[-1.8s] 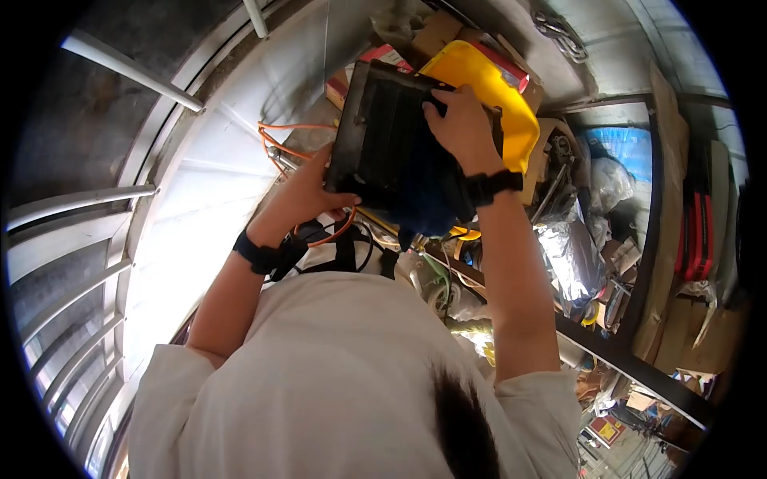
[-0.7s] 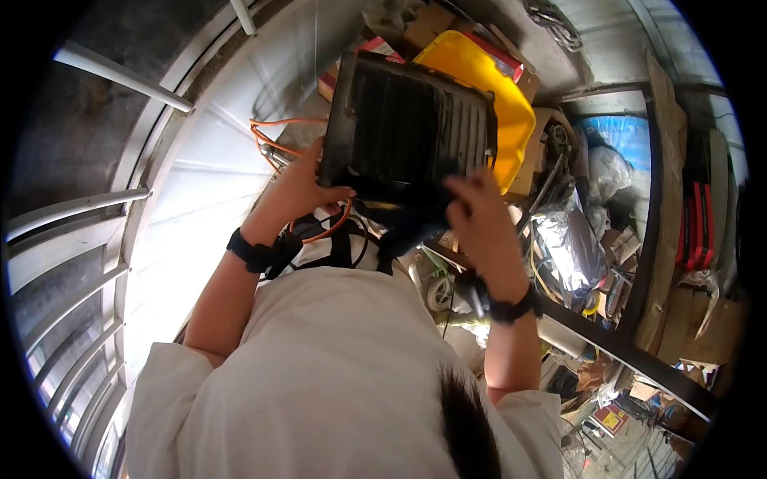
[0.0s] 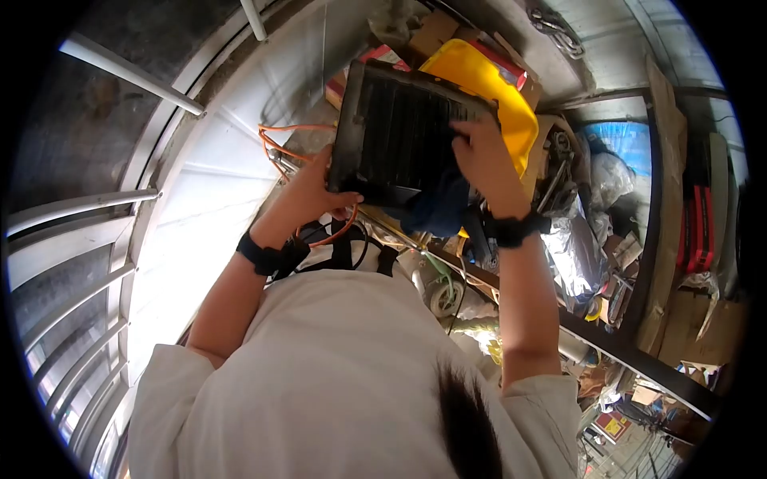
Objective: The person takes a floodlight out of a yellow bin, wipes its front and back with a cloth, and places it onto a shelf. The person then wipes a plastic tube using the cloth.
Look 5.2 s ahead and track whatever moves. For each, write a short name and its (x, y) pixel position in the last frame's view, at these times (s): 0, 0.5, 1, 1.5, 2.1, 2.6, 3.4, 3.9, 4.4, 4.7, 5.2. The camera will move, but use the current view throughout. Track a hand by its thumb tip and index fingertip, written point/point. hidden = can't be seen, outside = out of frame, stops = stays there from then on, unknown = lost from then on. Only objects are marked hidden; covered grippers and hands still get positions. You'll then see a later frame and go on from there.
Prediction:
dark blue cloth: (443, 201) (431, 212) (443, 200) (438, 210) (469, 204) (453, 203) (453, 204) (449, 225) (481, 167) (453, 188) (454, 197)
left hand: (358, 198)/(340, 148) (357, 199)/(339, 149) (358, 199)/(340, 151) (360, 198)/(340, 148) (360, 199)/(340, 150) (362, 199)/(343, 149) (363, 192)/(341, 145) (362, 182)/(352, 134) (343, 188)/(331, 143) (343, 189)/(327, 143) (346, 187)/(334, 142)
right hand: (455, 136)/(451, 116) (441, 212)/(437, 186) (454, 114)/(454, 97) (452, 168)/(451, 140) (511, 150)/(510, 132) (474, 124)/(477, 111) (465, 125)/(467, 114) (475, 201)/(475, 188) (519, 74)/(526, 66) (462, 117)/(464, 111) (463, 140)/(461, 127)

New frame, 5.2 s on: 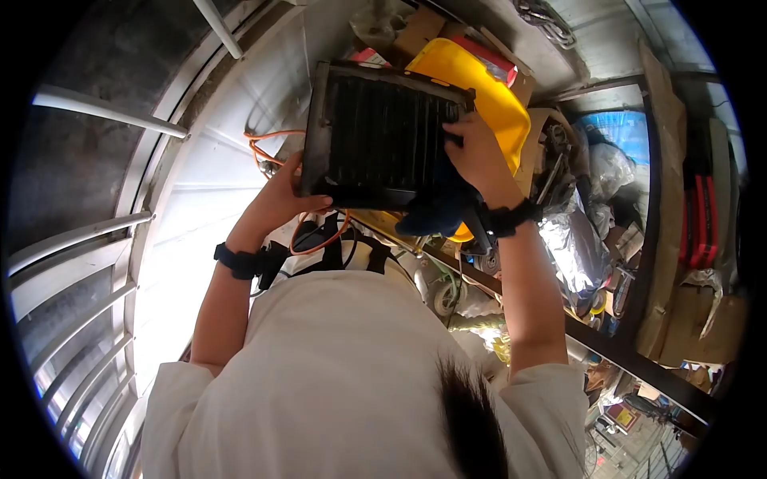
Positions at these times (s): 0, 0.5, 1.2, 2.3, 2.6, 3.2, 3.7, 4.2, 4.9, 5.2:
black floodlight: (386, 138) (389, 137) (384, 138) (387, 138) (389, 137) (374, 132) (373, 133) (370, 130) (369, 130) (372, 137)
dark blue cloth: (441, 201) (437, 227) (454, 196) (456, 210) (443, 233) (299, 106) (307, 131) (299, 139) (315, 172) (350, 179)
left hand: (329, 199)/(317, 154) (330, 198)/(318, 154) (329, 197)/(318, 154) (327, 200)/(320, 158) (329, 198)/(320, 158) (322, 206)/(321, 192) (322, 209)/(317, 204) (318, 209)/(317, 195) (318, 217)/(315, 192) (327, 213)/(323, 186)
right hand: (448, 142)/(445, 129) (447, 182)/(445, 159) (452, 107)/(453, 95) (462, 141)/(463, 124) (465, 211)/(462, 193) (308, 144)/(300, 121) (319, 186)/(305, 158) (309, 185)/(303, 154) (332, 195)/(316, 181) (306, 112)/(307, 89)

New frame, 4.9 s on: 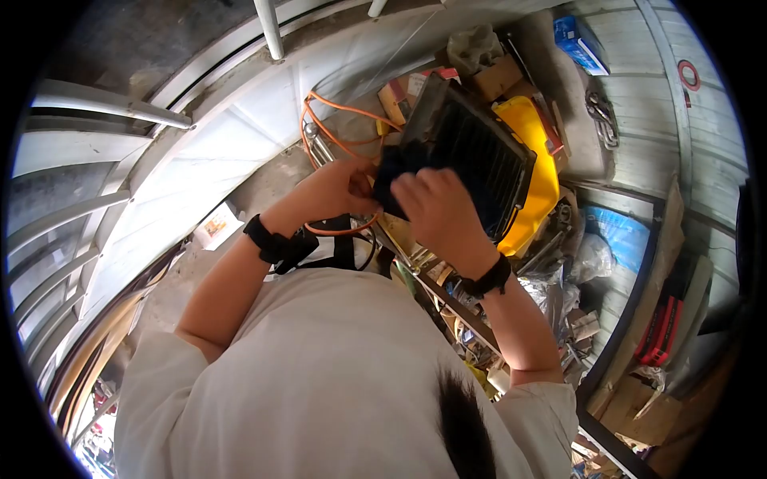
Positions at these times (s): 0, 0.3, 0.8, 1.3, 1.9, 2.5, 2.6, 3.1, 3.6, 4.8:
black floodlight: (460, 156) (457, 161) (458, 160) (461, 160) (463, 165) (473, 177) (472, 178) (472, 177) (476, 178) (471, 172)
dark blue cloth: (405, 170) (425, 189) (429, 200) (422, 215) (447, 195) (459, 204) (454, 208) (469, 206) (480, 234) (485, 238)
left hand: (377, 210)/(377, 184) (385, 210)/(385, 180) (392, 201)/(387, 170) (392, 204)/(388, 170) (395, 204)/(389, 171) (396, 204)/(397, 170) (396, 204)/(398, 169) (400, 203)/(398, 169) (399, 203)/(401, 168) (377, 174)/(382, 146)
right hand: (411, 199)/(403, 179) (415, 108)/(427, 88) (399, 115)/(417, 81) (403, 144)/(407, 116) (460, 122)/(461, 105) (500, 146)/(505, 144) (494, 145)/(495, 139) (515, 162)/(513, 144) (534, 185)/(535, 178) (531, 231)/(552, 205)

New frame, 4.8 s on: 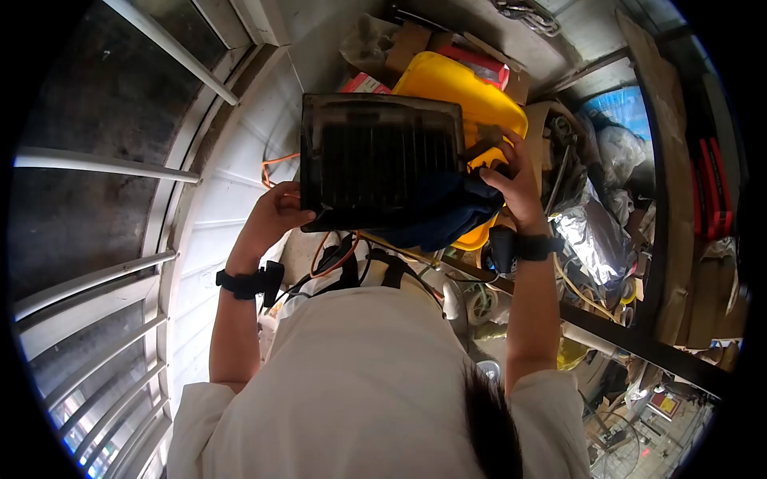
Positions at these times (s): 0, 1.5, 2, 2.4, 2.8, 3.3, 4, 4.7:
black floodlight: (383, 162) (388, 173) (403, 174) (398, 171) (396, 170) (390, 170) (360, 165) (366, 168)
dark blue cloth: (443, 210) (380, 223) (435, 175) (462, 204) (467, 203) (477, 200) (288, 175) (335, 200)
left hand: (311, 215)/(307, 189) (314, 157)/(324, 151) (318, 156)/(331, 151) (324, 157)/(337, 152) (324, 158)/(337, 153) (304, 175)/(302, 134) (292, 188)/(284, 162) (333, 171)/(345, 157)
right hand: (486, 173)/(492, 133) (346, 182)/(335, 157) (381, 178)/(374, 152) (533, 171)/(539, 157) (528, 158)/(526, 153) (551, 152)/(552, 143) (355, 163)/(359, 161) (376, 163)/(380, 165)

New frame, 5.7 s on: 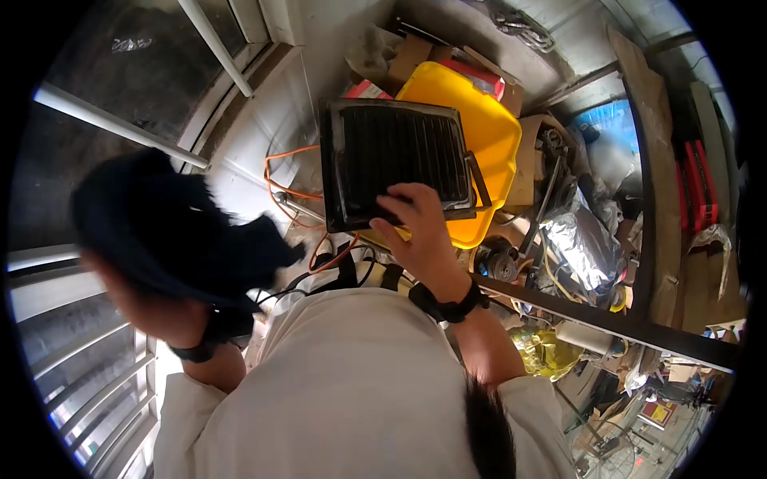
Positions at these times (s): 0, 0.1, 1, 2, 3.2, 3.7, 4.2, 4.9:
black floodlight: (398, 163) (394, 166) (428, 153) (407, 157) (374, 170) (354, 169) stops
dark blue cloth: (174, 234) (147, 214) (562, 219) (524, 224) (485, 158) (295, 136) (369, 152) (391, 147)
left hand: (83, 259)/(119, 171) (66, 241)/(109, 146) (399, 149)/(383, 128) (331, 143)/(331, 118) (298, 177)/(298, 161) (319, 192)/(293, 159) (318, 186)/(297, 157) (324, 189)/(295, 159)
right hand: (381, 222)/(386, 201) (393, 217)/(401, 191) (595, 222)/(597, 209) (556, 216)/(558, 206) (484, 131)/(490, 111) (295, 156)/(288, 143) (302, 130)/(296, 119) (310, 115)/(309, 102)

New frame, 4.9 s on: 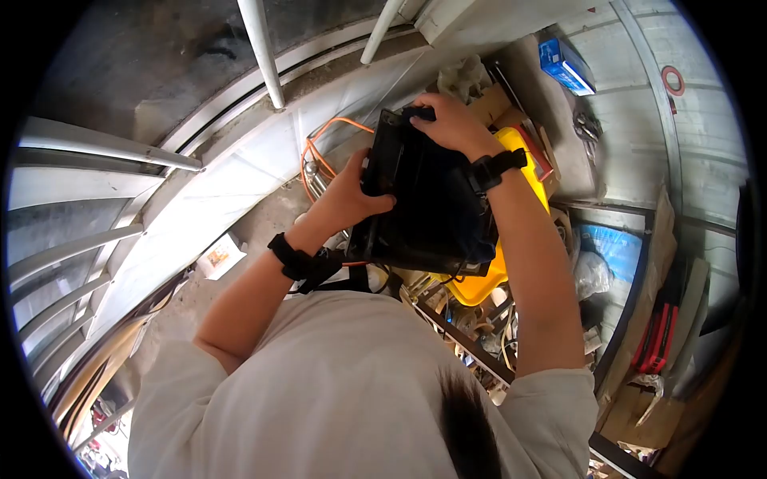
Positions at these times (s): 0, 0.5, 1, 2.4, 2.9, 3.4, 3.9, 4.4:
black floodlight: (427, 196) (429, 198) (436, 202) stops
dark blue cloth: (458, 192) (455, 193) (468, 210) (487, 199) (487, 199) (487, 199) (487, 199) (466, 207)
right hand: (408, 120)/(413, 105) (405, 125)/(410, 110) (447, 148)/(454, 129) (630, 474)/outside outside/(652, 473) outside (518, 121)/(519, 103) (465, 149)/(461, 149)

